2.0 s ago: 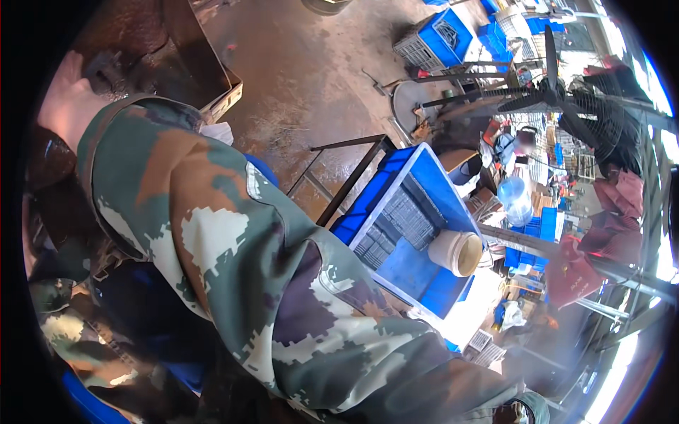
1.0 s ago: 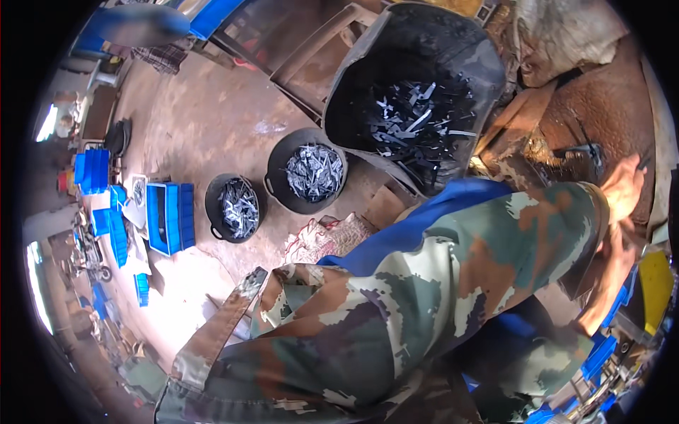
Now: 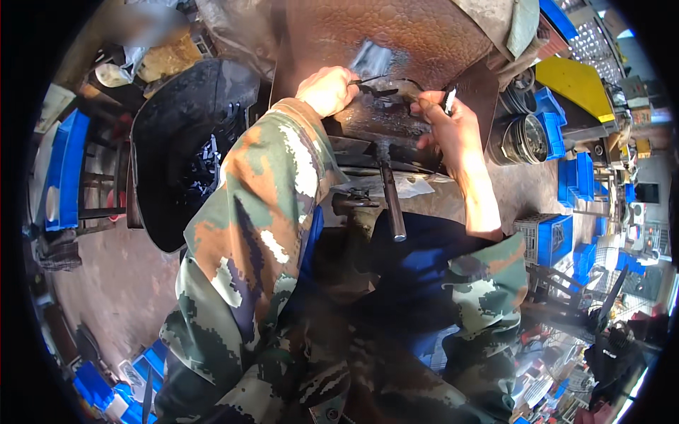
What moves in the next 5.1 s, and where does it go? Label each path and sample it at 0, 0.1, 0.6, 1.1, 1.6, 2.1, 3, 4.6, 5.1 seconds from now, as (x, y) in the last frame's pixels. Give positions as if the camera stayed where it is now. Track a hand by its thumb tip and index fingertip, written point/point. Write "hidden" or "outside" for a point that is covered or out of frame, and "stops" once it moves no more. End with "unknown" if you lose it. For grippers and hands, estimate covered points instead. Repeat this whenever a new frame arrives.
metal grinding jig with rod handle: (386, 175) (386, 175) (386, 175) (386, 175) (386, 175) (386, 175) (399, 165) (400, 61) hidden
dark metal plier half: (450, 102) (459, 99) (451, 105) (463, 115) (468, 121) (458, 134) hidden hidden hidden
dark metal plier half: (388, 94) (407, 98) (429, 82) (437, 94) (444, 99) (447, 110) hidden outside hidden
dark metal plier half: (359, 82) (376, 76) (377, 55) (370, 82) (375, 93) (374, 92) (357, 89) hidden hidden
dark metal plier half: (363, 79) (380, 73) (384, 47) (373, 75) (376, 88) (377, 90) (337, 65) (353, 21) hidden
left hand: (354, 89)/(353, 79) (368, 82)/(365, 75) (394, 69)/(394, 79) (364, 87)/(368, 92) (366, 94)/(377, 93) (365, 91)/(373, 92) (327, 67)/(329, 71) (349, 40)/(358, 41) unknown
right hand: (425, 103)/(419, 102) (433, 93)/(427, 91) (436, 78)/(431, 74) (453, 86)/(444, 86) (465, 91)/(452, 92) (467, 92)/(452, 97) (390, 201)/(383, 178) (399, 15)/(411, 12) unknown

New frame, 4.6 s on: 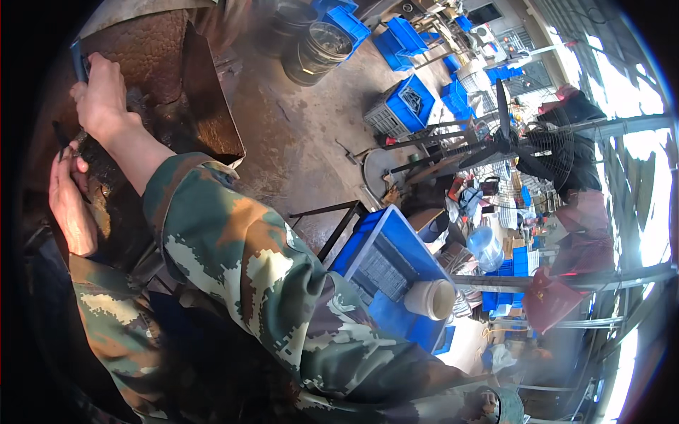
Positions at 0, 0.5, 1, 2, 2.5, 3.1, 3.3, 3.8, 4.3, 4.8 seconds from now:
metal grinding jig with rod handle: (111, 122) hidden hidden (114, 135) (92, 132) (89, 131) (89, 129) hidden hidden hidden
dark metal plier half: hidden hidden hidden hidden (121, 32) (123, 31) (124, 30) (111, 44) hidden hidden
dark metal plier half: (62, 138) hidden hidden hidden (91, 99) (84, 107) (87, 105) (84, 106) (81, 113) hidden

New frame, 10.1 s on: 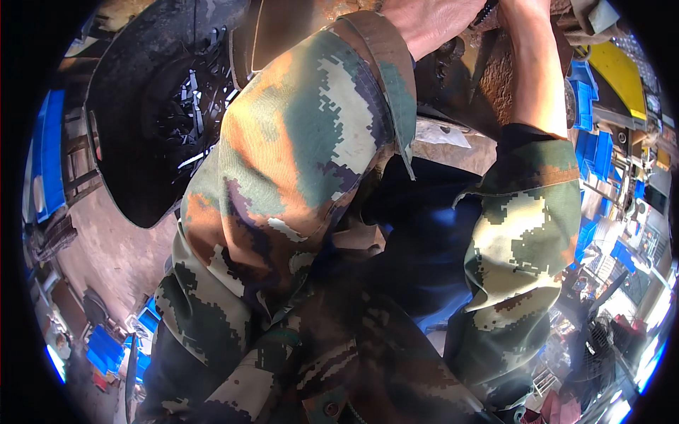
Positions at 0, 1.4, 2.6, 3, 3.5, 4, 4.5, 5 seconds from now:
metal grinding jig with rod handle: hidden hidden (446, 85) (422, 122) stops
dark metal plier half: hidden hidden (455, 112) (452, 96) (496, 62) (509, 57) (546, 93) (538, 90)
dark metal plier half: hidden hidden (449, 94) (441, 88) (492, 52) (506, 47) (544, 85) (537, 84)
dark metal plier half: hidden hidden hidden hidden (445, 21) (471, 23) (524, 52) (528, 51)
dark metal plier half: hidden hidden outside outside outside outside (410, 17) (410, 23)
left hand: outside outside outside (397, 3)/(391, 0) outside/(409, 1) outside/(443, 6) (387, 19)/(392, 23) (392, 18)/(396, 14)
right hand: outside outside (434, 103)/(433, 78) (441, 116)/(426, 95) (481, 29)/(472, 25) (495, 16)/(488, 16) (562, 48)/(534, 41) (564, 56)/(542, 48)

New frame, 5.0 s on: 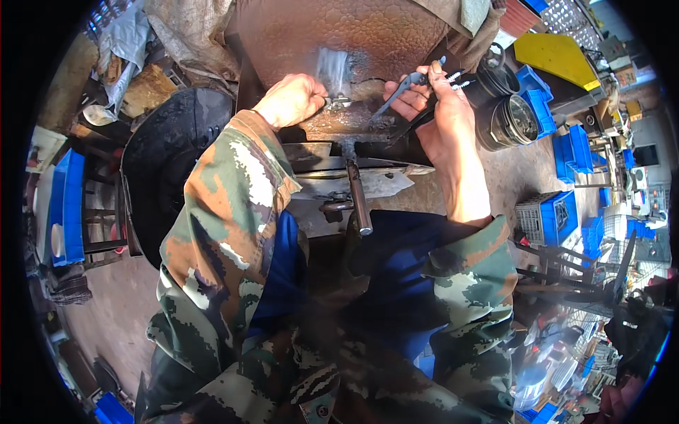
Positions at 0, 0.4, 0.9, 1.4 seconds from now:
dark metal plier half: (432, 108) (437, 119) (382, 163) hidden
dark metal plier half: (429, 104) (435, 113) (377, 159) hidden
dark metal plier half: (410, 82) (431, 97) hidden hidden
left hand: (318, 101)/(322, 96) (309, 91)/(304, 92) (298, 88)/(294, 88) (300, 88)/(294, 91)
right hand: (438, 66)/(421, 72) (434, 73)/(425, 82) (372, 167)/(363, 149) (361, 201)/(346, 183)

